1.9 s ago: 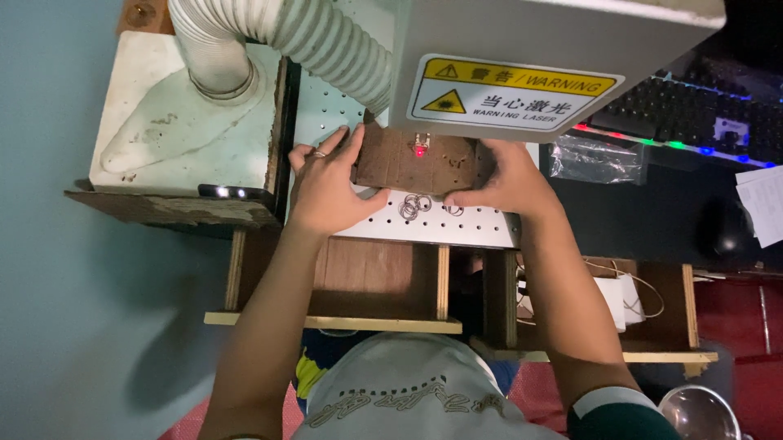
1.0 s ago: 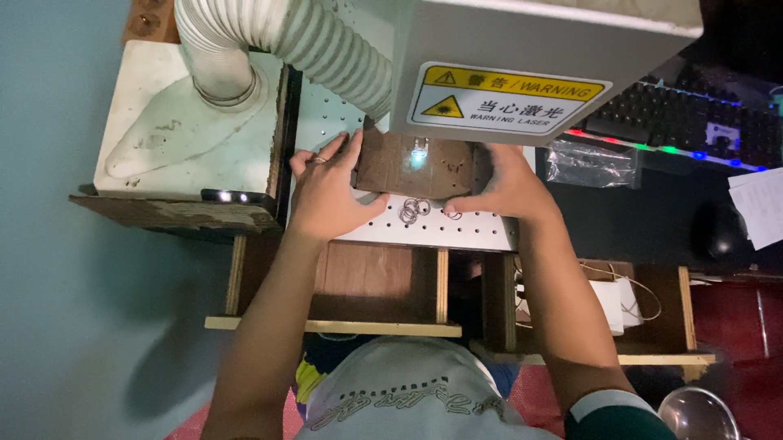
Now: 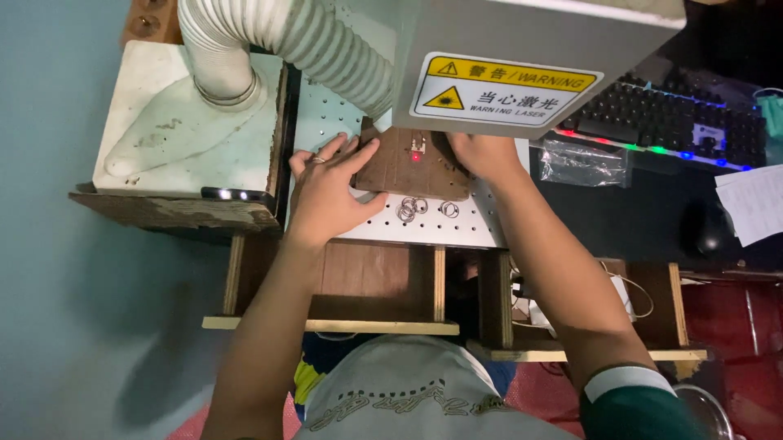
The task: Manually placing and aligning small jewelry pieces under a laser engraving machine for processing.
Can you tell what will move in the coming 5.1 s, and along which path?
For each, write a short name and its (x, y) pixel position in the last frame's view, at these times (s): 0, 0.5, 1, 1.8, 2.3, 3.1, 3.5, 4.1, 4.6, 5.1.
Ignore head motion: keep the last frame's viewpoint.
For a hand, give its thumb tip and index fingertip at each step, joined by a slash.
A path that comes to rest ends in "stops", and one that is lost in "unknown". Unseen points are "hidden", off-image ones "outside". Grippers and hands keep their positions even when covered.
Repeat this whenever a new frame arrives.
small silver ring: (449, 209) (449, 209) (452, 199) (458, 184) (441, 155) (422, 156) (412, 156) stops
left hand: (389, 195)/(376, 143) (388, 196)/(377, 141) (388, 200)/(373, 146) (385, 196)/(366, 146) (398, 195)/(389, 139) (381, 196)/(370, 144) (383, 193)/(372, 141) (387, 176)/(379, 150) (399, 149)/(403, 147) (405, 152)/(408, 148)
right hand: (453, 115)/(449, 112) (482, 149)/(475, 144) (448, 218)/(448, 214) (462, 183)/(464, 182) (446, 156)/(447, 152) (433, 164)/(424, 152) (422, 161)/(417, 157) (425, 160)/(412, 154) (425, 162)/(421, 150) (429, 159)/(422, 152)

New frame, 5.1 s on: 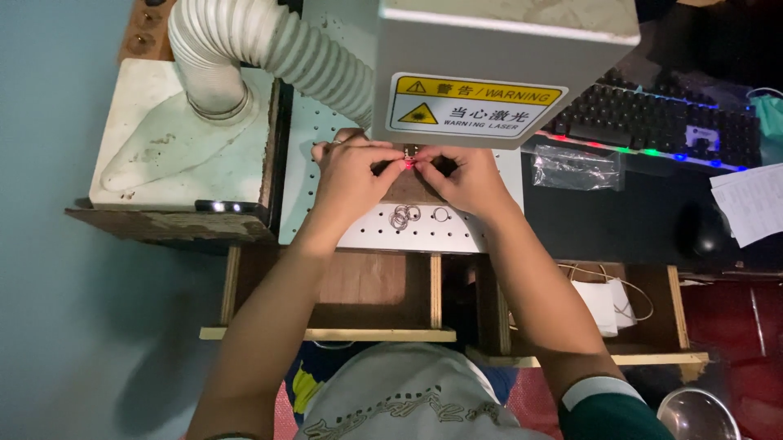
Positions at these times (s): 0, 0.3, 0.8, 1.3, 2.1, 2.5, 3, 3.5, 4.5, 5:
left hand: (400, 163)/(402, 159) (399, 162)/(401, 160) (402, 165)/(400, 161) (378, 206)/(344, 151) stops
right hand: (424, 169)/(417, 162) (424, 169)/(416, 160) (421, 167)/(415, 155) (444, 208)/(460, 155) (439, 210)/(456, 150) (439, 212)/(457, 151) (442, 214)/(460, 152) (456, 207)/(471, 147) (445, 199)/(443, 200) (445, 213)/(441, 215)

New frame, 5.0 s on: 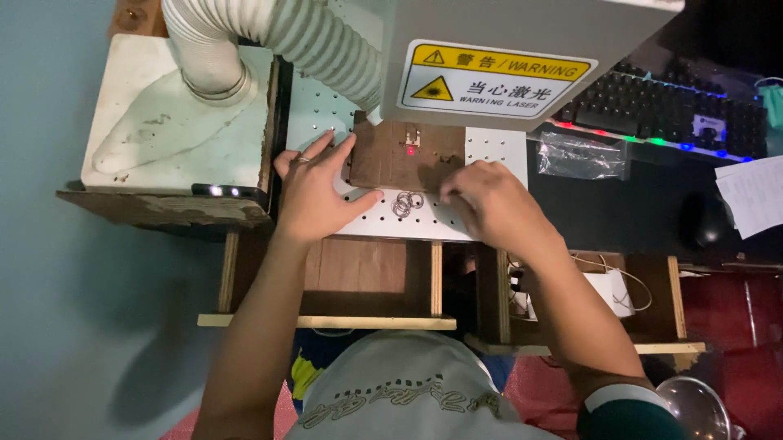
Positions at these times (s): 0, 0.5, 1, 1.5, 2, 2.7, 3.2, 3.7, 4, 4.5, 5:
small silver ring: (443, 199) (428, 155) (412, 150) stops
left hand: (381, 194)/(351, 137) (376, 191)/(352, 140) (392, 162)/(388, 143) (398, 150)/(398, 146) (402, 150)/(401, 147) (378, 178)/(351, 129) (386, 191)/(350, 132) stops
right hand: (449, 201)/(446, 203) (433, 159)/(431, 152) (420, 148)/(414, 145) (425, 154)/(417, 144) (426, 150)/(416, 143) (448, 197)/(474, 138) (450, 199)/(464, 140) stops

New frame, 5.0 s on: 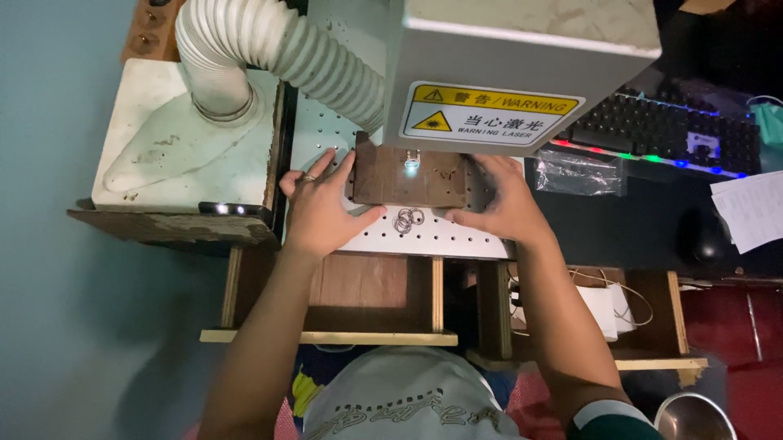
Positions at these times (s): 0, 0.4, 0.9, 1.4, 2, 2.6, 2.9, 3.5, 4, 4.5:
small silver ring: hidden hidden hidden hidden hidden (402, 219) (407, 216) (443, 185) (438, 179) (416, 170)
left hand: (388, 210)/(352, 149) (382, 208)/(366, 153) (375, 208)/(369, 164) (374, 207)/(369, 163) (374, 207)/(367, 163) (376, 207)/(368, 162) (376, 208)/(368, 163) (446, 258)/(443, 230) (441, 253)/(437, 234) (416, 189)/(412, 176)
right hand: (451, 219)/(467, 157) (434, 165)/(436, 126) (432, 133)/(431, 133) (447, 144)/(440, 135) (410, 229)/(413, 216) (400, 226)/(406, 215) (407, 216)/(415, 215) (445, 181)/(455, 180) (436, 180)/(444, 178) (422, 173)/(425, 164)

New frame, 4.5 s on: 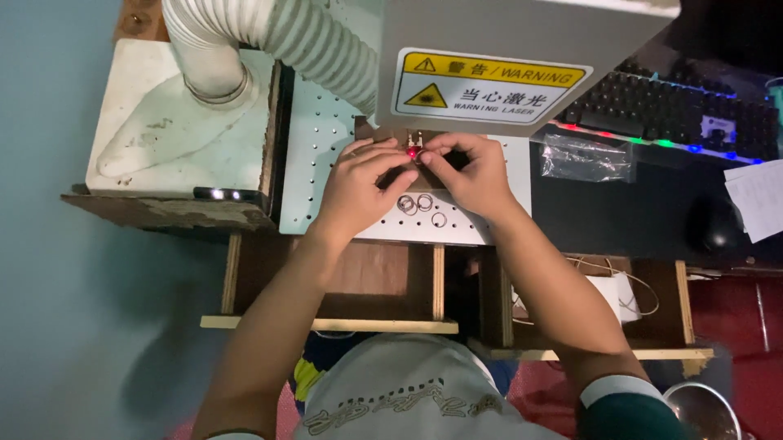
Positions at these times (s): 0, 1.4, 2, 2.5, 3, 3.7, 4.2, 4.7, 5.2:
left hand: (415, 174)/(411, 160) (411, 172)/(407, 161) (402, 152)/(404, 146) (406, 151)/(407, 150) (404, 151)/(404, 151) (403, 148)/(403, 151) (405, 151)/(404, 144) (386, 195)/(348, 134) (383, 192)/(350, 133)
right hand: (421, 157)/(424, 148) (424, 161)/(426, 156) (426, 151)/(421, 143) (424, 152)/(417, 145) (426, 155)/(418, 147) (425, 156)/(417, 147) (425, 151)/(424, 140) (438, 200)/(454, 142) (437, 201)/(454, 141)

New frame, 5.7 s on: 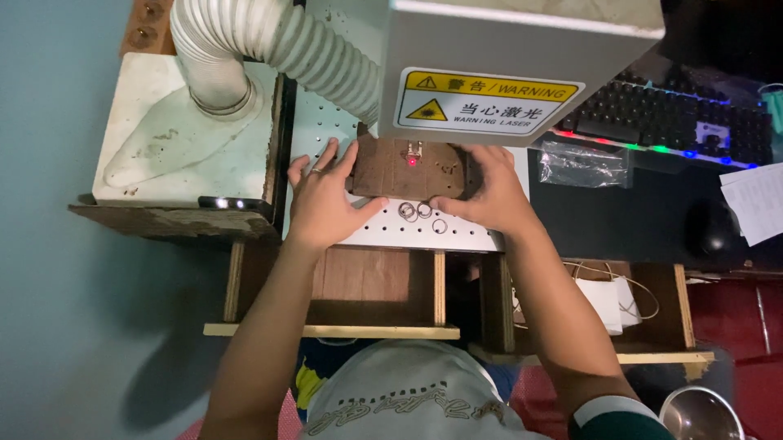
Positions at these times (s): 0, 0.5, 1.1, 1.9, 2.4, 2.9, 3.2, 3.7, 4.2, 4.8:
small silver ring: (425, 210) (425, 210) (425, 210) (425, 210) (425, 210) (425, 210) (421, 210) (436, 169) (427, 161) (414, 154)
right hand: (437, 208)/(457, 151) (439, 209)/(457, 153) (438, 210)/(454, 151) (445, 173)/(454, 124) (427, 131)/(426, 118) (431, 199)/(433, 194) (427, 218)/(428, 214) (441, 173)/(438, 171) (435, 165)/(431, 154) (432, 167)/(419, 160)

